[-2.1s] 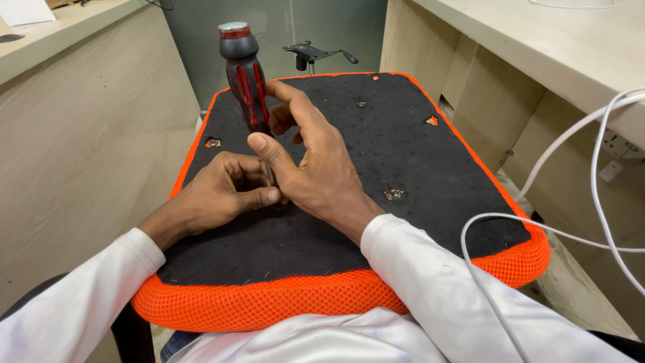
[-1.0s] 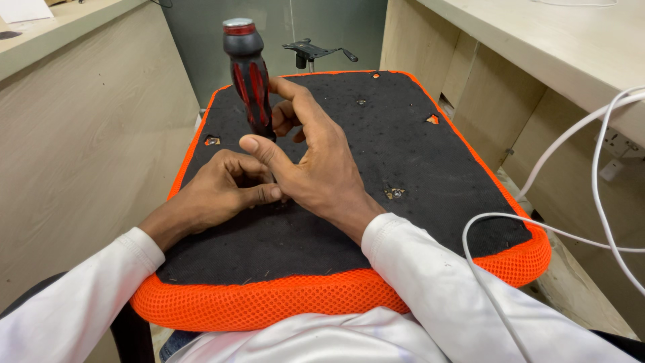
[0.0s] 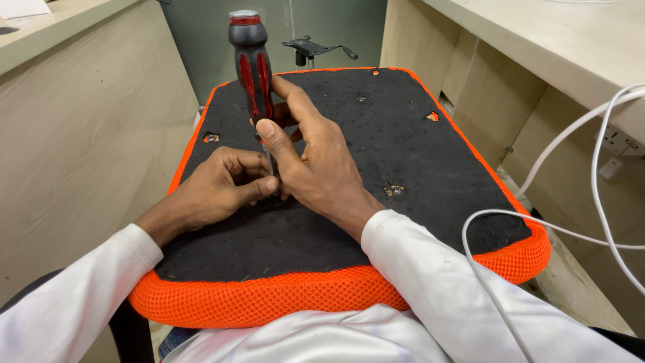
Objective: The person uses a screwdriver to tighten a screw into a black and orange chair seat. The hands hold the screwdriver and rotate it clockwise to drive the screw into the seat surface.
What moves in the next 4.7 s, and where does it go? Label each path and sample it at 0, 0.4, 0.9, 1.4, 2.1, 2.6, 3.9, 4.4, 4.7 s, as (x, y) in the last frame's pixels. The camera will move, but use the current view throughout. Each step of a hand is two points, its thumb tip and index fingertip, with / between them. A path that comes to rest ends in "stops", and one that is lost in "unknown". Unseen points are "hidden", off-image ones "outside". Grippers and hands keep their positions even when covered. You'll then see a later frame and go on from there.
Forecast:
right hand: (260, 124)/(268, 78) (257, 125)/(265, 79) (257, 125)/(268, 74) (259, 122)/(266, 74) (245, 134)/(265, 84) (258, 121)/(272, 71) (255, 127)/(271, 73) (264, 122)/(271, 71) (262, 122)/(266, 71)

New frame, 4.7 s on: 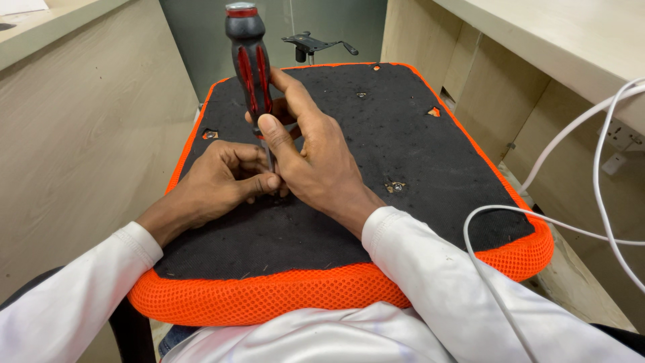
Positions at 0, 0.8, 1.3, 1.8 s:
right hand: (261, 118)/(265, 66) (267, 119)/(268, 72) (257, 120)/(269, 67) (247, 130)/(271, 73)

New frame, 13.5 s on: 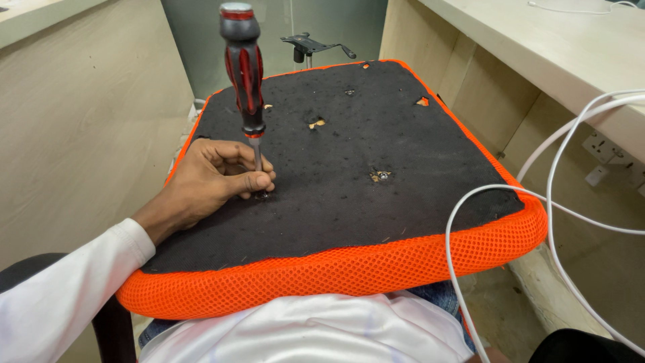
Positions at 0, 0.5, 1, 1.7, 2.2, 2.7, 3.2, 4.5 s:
red and black screwdriver: (249, 91) (228, 94) (239, 89) (238, 91) (238, 87) (241, 87) (241, 90) (237, 87)
left hand: (267, 177)/(268, 172) (270, 187)/(253, 181) (270, 185)/(260, 176) (268, 183)/(257, 176) (268, 184)/(259, 176) (269, 182)/(255, 178) (268, 186)/(259, 180) (263, 182)/(258, 174)
right hand: (422, 351)/(427, 335) (409, 297)/(412, 290) (385, 322)/(373, 286) (411, 334)/(409, 305) (420, 337)/(420, 300) (423, 335)/(426, 290) (417, 310)/(419, 254) (409, 136)/(457, 128)

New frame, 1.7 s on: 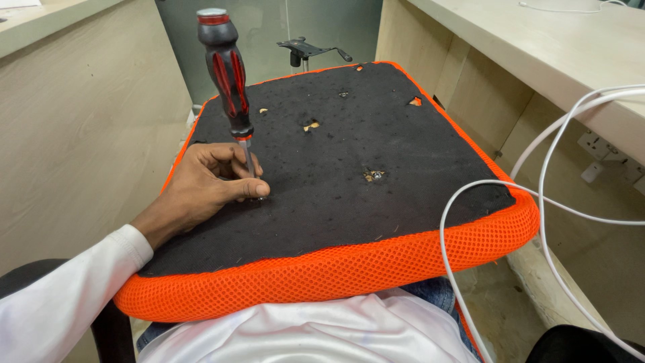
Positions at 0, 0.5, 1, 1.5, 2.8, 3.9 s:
right hand: (410, 335)/(408, 306) (419, 338)/(419, 300) (422, 336)/(425, 291) (415, 311)/(417, 254) (406, 136)/(454, 127) (432, 157)/(483, 132)

